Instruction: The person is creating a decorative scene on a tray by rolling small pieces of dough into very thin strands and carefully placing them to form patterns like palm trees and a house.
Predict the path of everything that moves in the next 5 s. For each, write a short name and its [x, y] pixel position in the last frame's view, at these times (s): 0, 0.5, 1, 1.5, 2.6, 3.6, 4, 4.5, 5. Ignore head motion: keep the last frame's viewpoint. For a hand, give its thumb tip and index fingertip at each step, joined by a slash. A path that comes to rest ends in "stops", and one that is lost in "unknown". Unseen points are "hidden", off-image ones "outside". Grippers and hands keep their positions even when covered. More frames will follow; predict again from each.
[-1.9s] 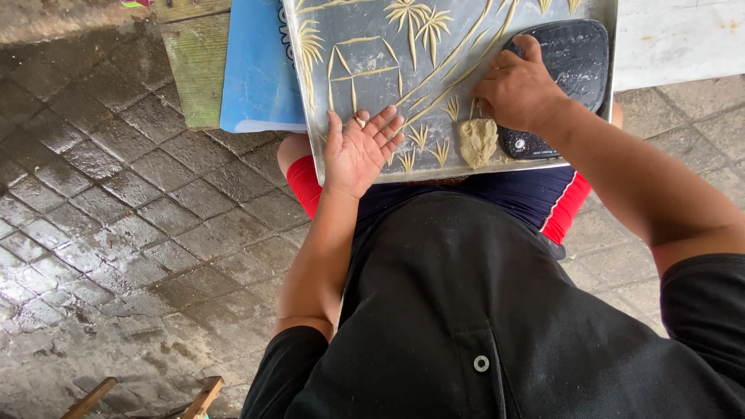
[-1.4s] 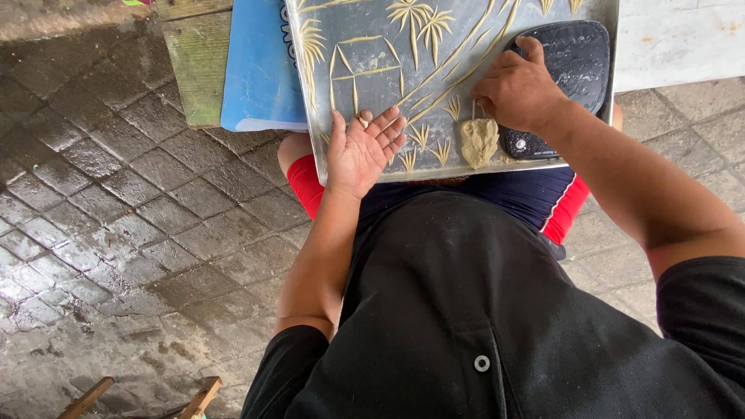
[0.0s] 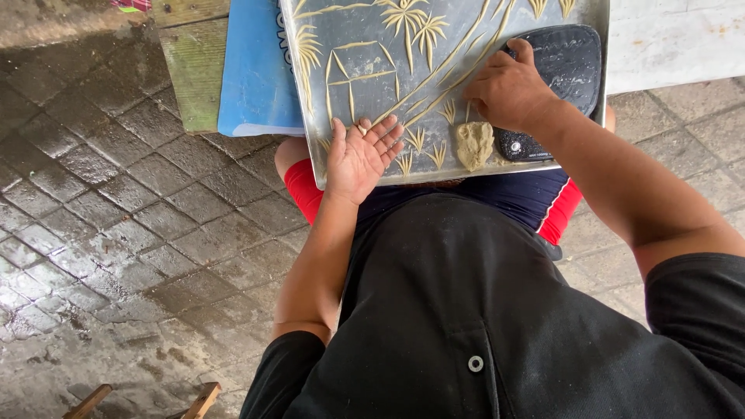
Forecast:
small dough piece: [362, 128] [363, 130] [366, 131] [365, 130] [364, 130] [371, 131] [380, 142] [393, 159] [409, 180]
left hand: [334, 121]/[366, 129] [338, 121]/[368, 130] [340, 122]/[370, 130] [339, 122]/[370, 130] [339, 121]/[369, 130] [367, 128]/[376, 129] [419, 178]/[422, 188] [398, 159]/[414, 170] [365, 161]/[416, 174]
right hand: [479, 102]/[470, 99] [483, 104]/[468, 101] [483, 115]/[469, 100] [479, 111]/[464, 95] [479, 105]/[465, 100] [474, 101]/[467, 96] [419, 181]/[422, 173] [446, 160]/[446, 154] [404, 216]/[405, 207]

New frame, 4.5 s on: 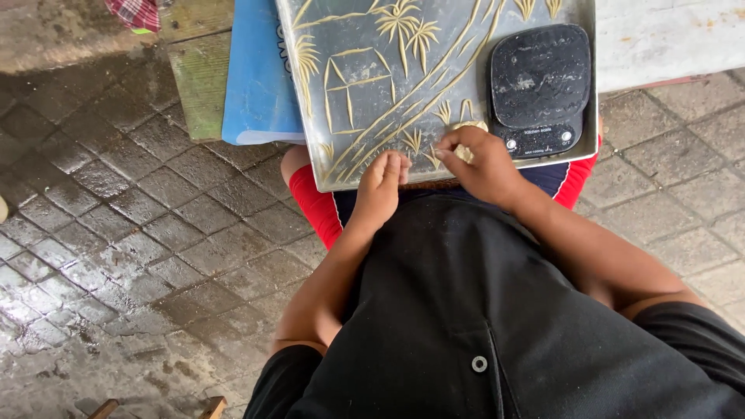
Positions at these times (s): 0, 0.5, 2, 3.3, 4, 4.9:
small dough piece: [387, 153] [402, 170] hidden [385, 144] [357, 174] hidden
thin dough strand: [436, 148] hidden hidden [391, 184] [465, 95] [471, 94]
left hand: [393, 155]/[409, 166] [359, 153]/[408, 163] [303, 171]/[363, 146] [335, 160]/[390, 143] [334, 180]/[363, 176] [449, 95]/[459, 94]
right hand: [440, 154]/[440, 148] [399, 207]/[399, 198] [397, 147]/[386, 57] [394, 182]/[400, 178] [471, 91]/[478, 95] [474, 88]/[480, 93]

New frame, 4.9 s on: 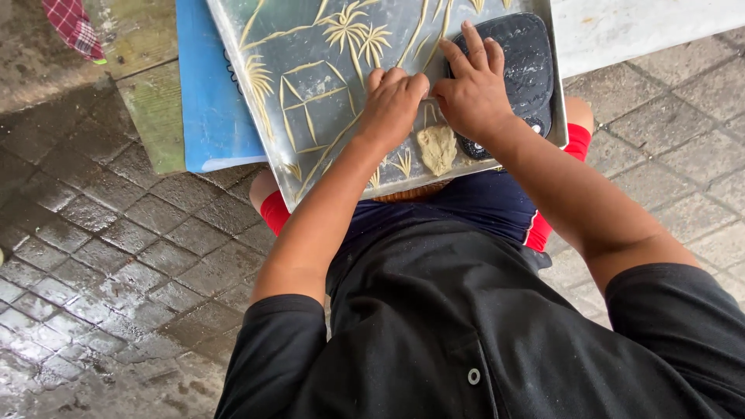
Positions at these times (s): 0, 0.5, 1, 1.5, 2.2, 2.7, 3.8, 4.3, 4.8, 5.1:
right hand: [432, 91]/[440, 95] [432, 88]/[437, 92] [432, 88]/[437, 93] [435, 88]/[439, 94] [437, 89]/[439, 96] [447, 79]/[442, 82] [425, 101]/[429, 100] [432, 91]/[430, 95] stops

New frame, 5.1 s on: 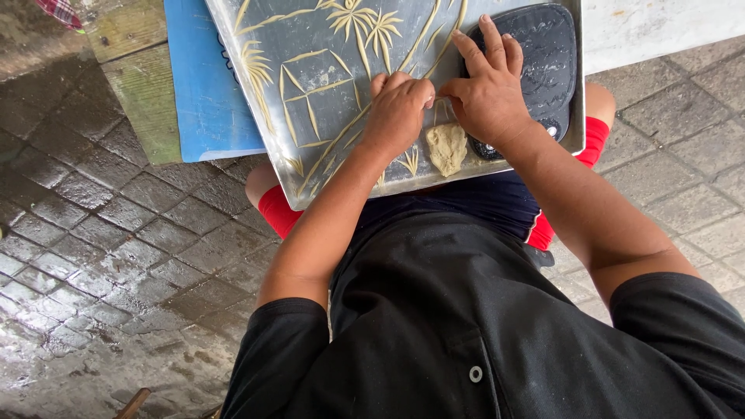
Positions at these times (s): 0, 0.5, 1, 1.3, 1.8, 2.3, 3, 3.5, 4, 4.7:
left hand: [417, 100]/[423, 106] [418, 101]/[425, 107] [418, 101]/[426, 107] [424, 123]/[431, 127] [410, 209]/[421, 207] [387, 213]/[396, 211] [341, 208]/[346, 203] [355, 211]/[357, 198] [341, 210]/[353, 214] [270, 365]/[300, 287]
right hand: [443, 90]/[440, 95] [454, 91]/[443, 95] [453, 92]/[444, 95] [448, 111]/[445, 103] [407, 220]/[406, 212] [409, 225]/[410, 223] [350, 270]/[355, 270] [360, 259]/[361, 260] [359, 259]/[361, 262] [288, 387]/[224, 306]

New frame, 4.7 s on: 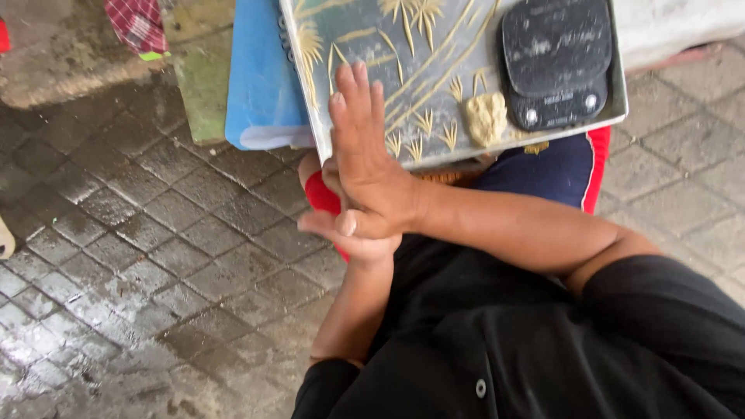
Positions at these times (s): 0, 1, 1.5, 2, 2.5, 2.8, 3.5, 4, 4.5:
small dough piece: hidden hidden hidden hidden [370, 118] [406, 113] hidden hidden hidden
thin dough strand: hidden hidden hidden hidden [392, 155] [422, 151] [555, 118] [528, 114] [436, 152]
left hand: [310, 233]/[346, 164] [301, 145]/[350, 39] [310, 144]/[368, 59] [337, 198]/[330, 113] [312, 142]/[371, 119] [400, 110]/[418, 110] [493, 122]/[486, 120] [494, 124]/[495, 111] [423, 156]/[426, 152]
right hand: [326, 271]/[269, 156] [346, 132]/[360, 22] [369, 85]/outside [322, 138]/[348, 68] [405, 172]/[410, 145] [431, 152]/[433, 147] [559, 125]/[563, 119] [535, 120]/[538, 115] [434, 157]/[434, 143]

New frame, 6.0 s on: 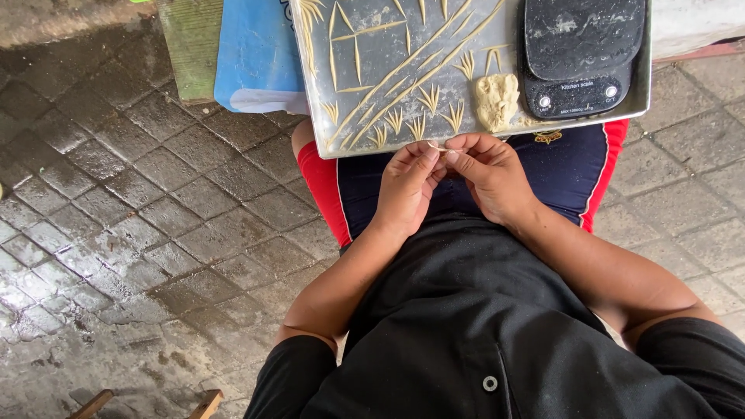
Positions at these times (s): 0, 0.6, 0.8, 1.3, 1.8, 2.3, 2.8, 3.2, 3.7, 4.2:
thin dough strand: [442, 148] [439, 148] [437, 147] [439, 145] [430, 137] [441, 138] stops
left hand: [435, 150]/[433, 152] [437, 148]/[435, 148] [435, 148]/[433, 147] [435, 148]/[433, 144] [424, 136]/[422, 134] [433, 137]/[430, 135] [436, 139]/[431, 137] [432, 138]/[428, 139] [435, 139]/[429, 141] [433, 144]/[429, 143]
right hand: [444, 152]/[447, 143] [438, 157]/[443, 151] [438, 156]/[443, 150] [443, 150]/[449, 137] [439, 155]/[443, 143] [449, 144]/[463, 136] [451, 144]/[458, 136] stops

